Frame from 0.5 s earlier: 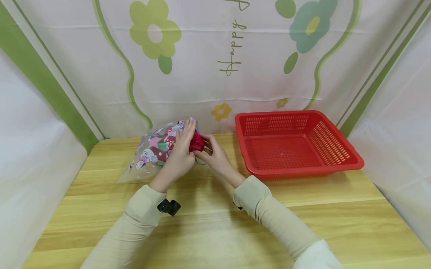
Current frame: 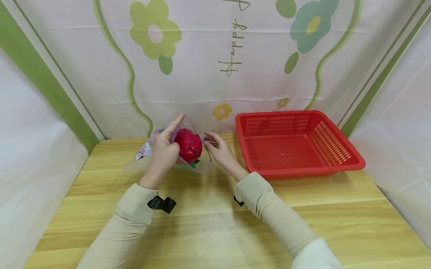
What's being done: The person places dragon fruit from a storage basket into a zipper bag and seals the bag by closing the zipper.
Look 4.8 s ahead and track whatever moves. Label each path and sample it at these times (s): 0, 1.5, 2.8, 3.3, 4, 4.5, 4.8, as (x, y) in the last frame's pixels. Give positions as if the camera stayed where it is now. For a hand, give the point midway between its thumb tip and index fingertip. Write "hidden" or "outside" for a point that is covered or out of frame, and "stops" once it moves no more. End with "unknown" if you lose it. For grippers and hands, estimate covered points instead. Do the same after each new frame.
clear zipper bag with purple seal: (172, 148) (186, 142) (197, 151) (203, 155) (198, 151) stops
pink dragon fruit with green tips: (188, 145) (188, 142) (182, 142) (188, 151) (182, 149) (174, 151) (177, 153)
pink dragon fruit with long green leaves: hidden hidden (216, 163) (226, 167) (217, 165) (211, 165) (215, 166)
left hand: (179, 129) (165, 120) (165, 126) (175, 145) (166, 136) (164, 124) (163, 123)
right hand: (204, 137) (210, 122) (225, 115) (221, 117) (221, 115) (229, 112) (236, 113)

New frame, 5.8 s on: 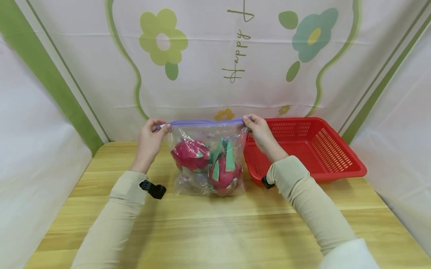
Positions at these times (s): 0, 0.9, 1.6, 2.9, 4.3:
pink dragon fruit with green tips: (191, 155) (198, 155) (201, 154) (198, 154) (196, 155)
left hand: (168, 124) (181, 115) (183, 116) (179, 114) (182, 113)
right hand: (243, 118) (210, 109) (194, 110) (192, 124) (192, 124)

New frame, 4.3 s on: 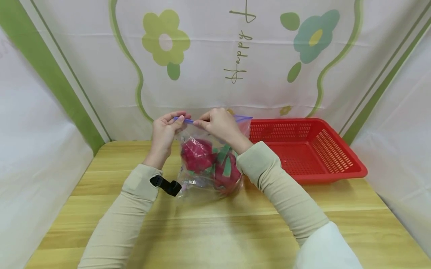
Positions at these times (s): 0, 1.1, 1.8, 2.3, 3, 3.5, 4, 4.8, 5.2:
clear zipper bag with purple seal: (212, 157) (210, 161) (209, 163) (207, 163) (205, 163) stops
pink dragon fruit with green tips: (197, 155) (194, 153) (194, 159) (192, 159) (189, 159) stops
left hand: (184, 113) (191, 118) (198, 126) (196, 125) (193, 126) (191, 125) (189, 125) (187, 126) (186, 128)
right hand: (194, 124) (206, 129) (203, 129) (211, 130) (220, 130) (227, 129) (233, 127) (240, 125) (239, 131)

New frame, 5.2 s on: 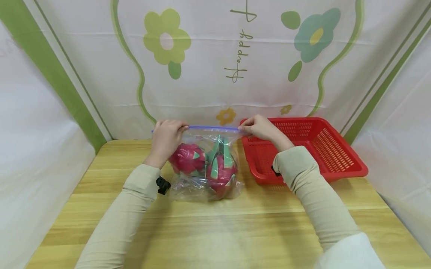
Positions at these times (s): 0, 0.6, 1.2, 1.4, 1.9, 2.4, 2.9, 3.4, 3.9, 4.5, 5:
clear zipper bag with purple seal: (203, 162) (202, 164) (202, 165) (201, 166) (197, 163) (195, 160) (196, 156) (196, 155) (196, 156) (192, 157) (173, 155)
pink dragon fruit with green tips: (187, 158) (185, 160) (183, 162) (182, 162) (184, 159) (186, 155) (184, 154) (184, 152) (183, 152) (180, 149) (162, 148)
pink dragon fruit with long green leaves: (220, 173) (218, 173) (217, 173) (216, 174) (214, 169) (213, 167) (213, 164) (213, 164) (212, 164) (208, 165) (189, 164)
left hand: (187, 126) (181, 131) (172, 135) (166, 143) (175, 154) (179, 150) (180, 147) (181, 147) (181, 147) (176, 145) (156, 143)
right hand: (239, 130) (233, 133) (226, 137) (225, 137) (223, 138) (218, 146) unknown

